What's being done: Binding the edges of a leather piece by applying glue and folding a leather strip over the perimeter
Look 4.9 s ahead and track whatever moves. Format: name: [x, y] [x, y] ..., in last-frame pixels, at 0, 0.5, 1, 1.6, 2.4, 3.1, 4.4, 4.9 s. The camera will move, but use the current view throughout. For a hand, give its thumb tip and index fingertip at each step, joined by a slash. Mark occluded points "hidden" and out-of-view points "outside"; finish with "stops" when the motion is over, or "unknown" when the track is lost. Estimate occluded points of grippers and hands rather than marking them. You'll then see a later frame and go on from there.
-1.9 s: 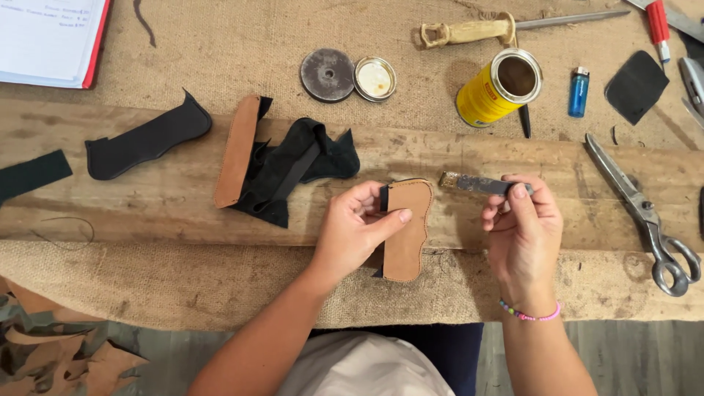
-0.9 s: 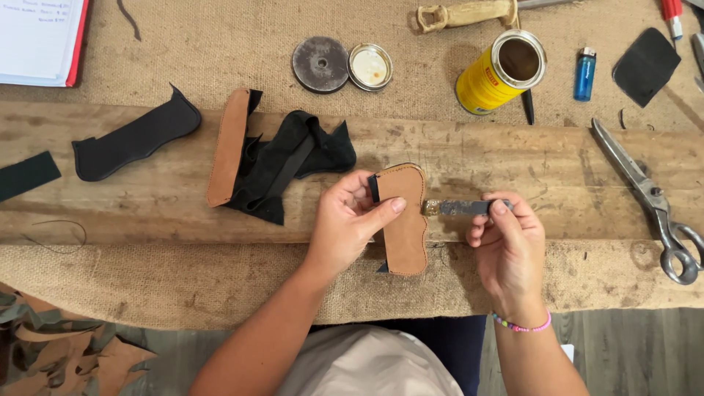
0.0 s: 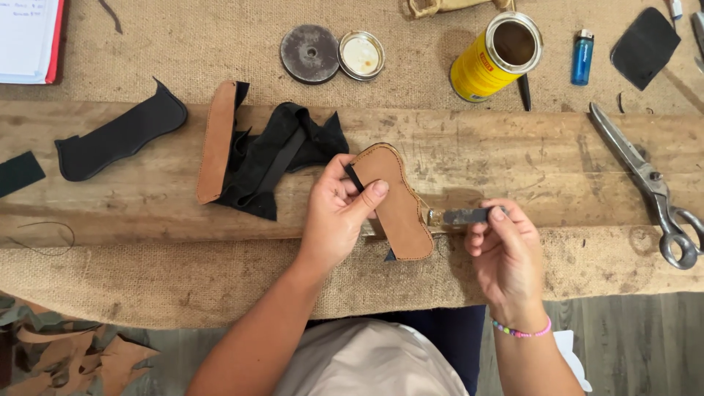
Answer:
tan leather piece with wavy stitched edge and dark strip: [394, 202] [391, 203] [396, 200] [394, 218] [393, 223] [380, 221] [387, 228] [390, 235]
flat metal glue spatula: [464, 217] [465, 225] [486, 236] [558, 227] [490, 221] [475, 238] [496, 256] [511, 238]
left hand: [384, 183]/[370, 163] [381, 186]/[366, 164] [398, 203]/[386, 198] [418, 235]/[417, 240] [412, 244]/[398, 228] [407, 232]/[394, 216] [410, 245]/[394, 226] [409, 249]/[399, 235]
right hand: [495, 209]/[486, 202] [494, 217]/[487, 210] [508, 236]/[502, 229] [591, 225]/[584, 225] [517, 195]/[501, 181] [508, 232]/[499, 224] [523, 248]/[530, 236] [526, 231]/[530, 222]

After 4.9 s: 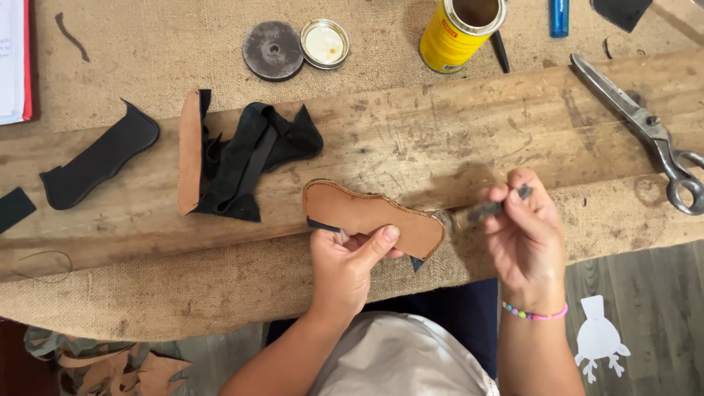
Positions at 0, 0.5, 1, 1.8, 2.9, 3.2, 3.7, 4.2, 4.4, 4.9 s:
tan leather piece with wavy stitched edge and dark strip: [373, 219] [377, 222] [386, 227] [375, 221] [399, 232] [418, 243] [419, 256] [420, 266] [424, 270] [431, 292]
flat metal glue spatula: [497, 205] [506, 200] [465, 213] [494, 223] [487, 200] [481, 201] [484, 182] [497, 196] [495, 190] [461, 200]
left hand: [394, 230]/[383, 217] [397, 234]/[390, 225] [404, 242]/[391, 223] [396, 232]/[386, 221] [405, 248]/[401, 240] [412, 248]/[411, 257] [413, 249]/[419, 253] [415, 258]/[374, 281] [418, 264]/[385, 286] [423, 286]/[388, 298]
right hand: [511, 196]/[515, 185] [525, 194]/[530, 181] [493, 189]/[487, 171] [517, 215]/[526, 194] [505, 186]/[520, 162] [496, 187]/[509, 163] [502, 171]/[515, 151] [512, 179]/[529, 156] [509, 169]/[528, 147] [456, 171]/[450, 146]

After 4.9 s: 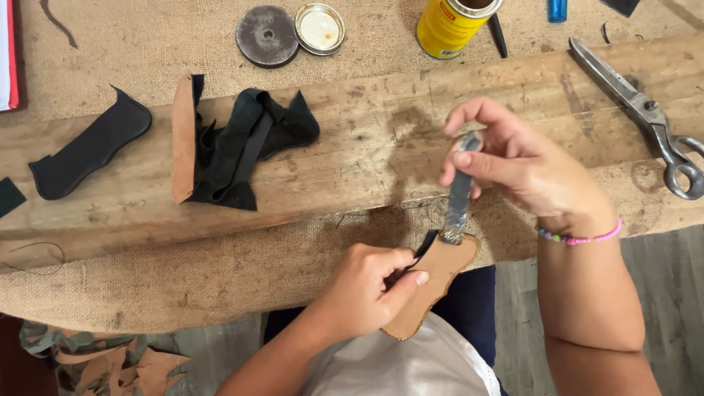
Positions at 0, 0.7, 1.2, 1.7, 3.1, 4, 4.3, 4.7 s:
tan leather piece with wavy stitched edge and dark strip: [431, 282] [420, 256] [413, 240] [423, 250] [358, 193] [347, 189] [360, 188] [352, 190]
flat metal glue spatula: [461, 188] [476, 168] [475, 178] [477, 182] [453, 230] outside outside outside
left hand: [422, 276]/[388, 289] [413, 251]/[383, 270] [410, 234]/[407, 246] [420, 243]/[390, 266] [367, 208]/[348, 197] [356, 204]/[331, 190] [360, 205]/[343, 196] [354, 203]/[342, 180]
right hand: [456, 159]/[449, 133] [482, 138]/[487, 119] [492, 162]/[497, 146] [493, 163]/[497, 147] [479, 221]/[488, 212] outside outside outside

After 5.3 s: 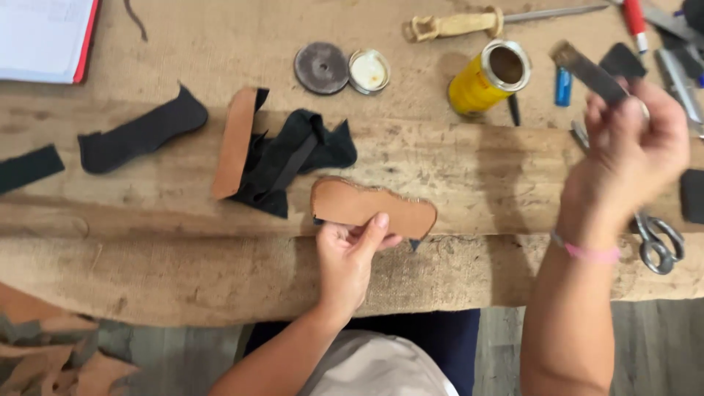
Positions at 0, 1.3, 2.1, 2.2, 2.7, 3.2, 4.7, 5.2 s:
tan leather piece with wavy stitched edge and dark strip: [373, 208] [369, 198] [374, 203] [376, 205] [441, 286] [445, 299] [417, 261] [416, 268]
flat metal glue spatula: [597, 78] [490, 236] [471, 253] [480, 252] [536, 210] [488, 206] [475, 232] [466, 252]
left hand: [384, 218]/[389, 230] [379, 208]/[377, 206] [384, 216]/[371, 203] [386, 217]/[376, 204] [432, 278]/[432, 262] [436, 292]/[438, 278] [400, 253]/[393, 245] [400, 259]/[393, 251]
right hand: [626, 95]/[633, 90] [511, 244]/[521, 236] [499, 267]/[509, 269] [507, 271]/[517, 270] [564, 195]/[582, 175] [504, 175]/[511, 153] [500, 224]/[503, 217] [488, 238]/[492, 231]

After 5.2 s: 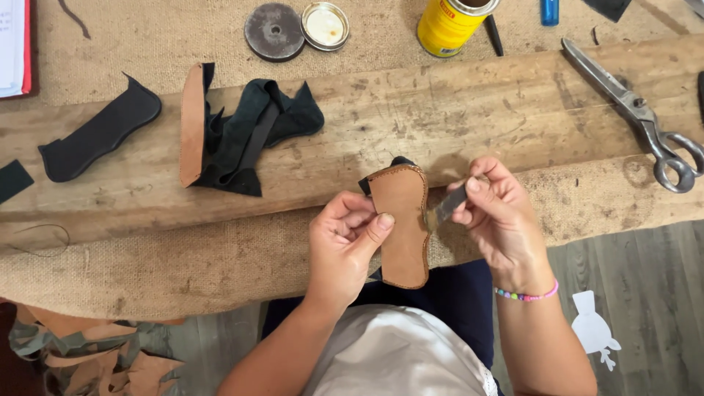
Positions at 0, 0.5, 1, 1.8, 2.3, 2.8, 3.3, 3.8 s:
tan leather piece with wavy stitched edge and dark strip: [400, 225] [386, 214] [385, 212] [349, 188] [346, 190] [360, 193] [337, 189] [316, 184]
flat metal glue spatula: [452, 201] [447, 215] [447, 221] [435, 234] [482, 210] [475, 201] outside [349, 31]
left hand: [383, 219]/[376, 212] [369, 205]/[359, 204] [371, 204]/[358, 203] [329, 188]/[324, 191] [326, 186]/[322, 186] [340, 188]/[334, 188] [340, 196]/[329, 181] [334, 200]/[301, 166]
right hand: [472, 182]/[476, 175] [468, 200]/[468, 191] [468, 206]/[469, 196] [468, 230]/[477, 223] [513, 207]/[520, 204] [498, 189]/[513, 186] outside [378, 81]/[355, 58]

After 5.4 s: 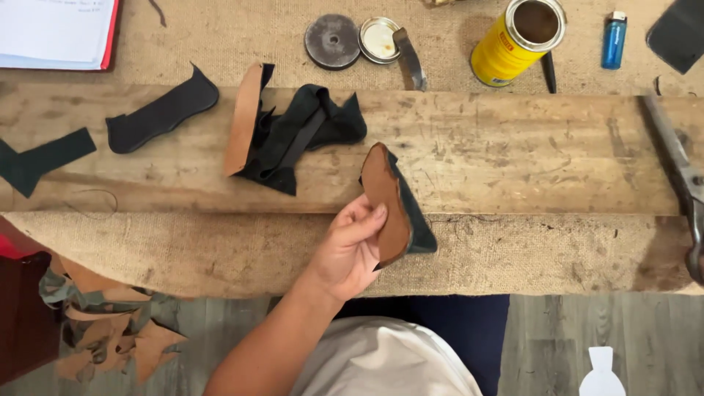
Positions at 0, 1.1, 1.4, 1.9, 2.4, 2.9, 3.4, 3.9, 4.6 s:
tan leather piece with wavy stitched edge and dark strip: [392, 206] [412, 220] [401, 219] [420, 253] [411, 281] [403, 282] [408, 289] [418, 214] [414, 223]
large metal scissors: hidden [512, 307] [511, 310] [504, 316] [523, 323] [532, 327] [527, 321] [643, 160] [654, 133]
left hand: [383, 210]/[395, 192] [408, 221]/[423, 202] [394, 228]/[411, 214] [400, 256]/[419, 260] [394, 285]/[408, 293] [389, 286]/[401, 294] [389, 291]/[403, 298] [426, 260]/[427, 218] [432, 257]/[435, 226]

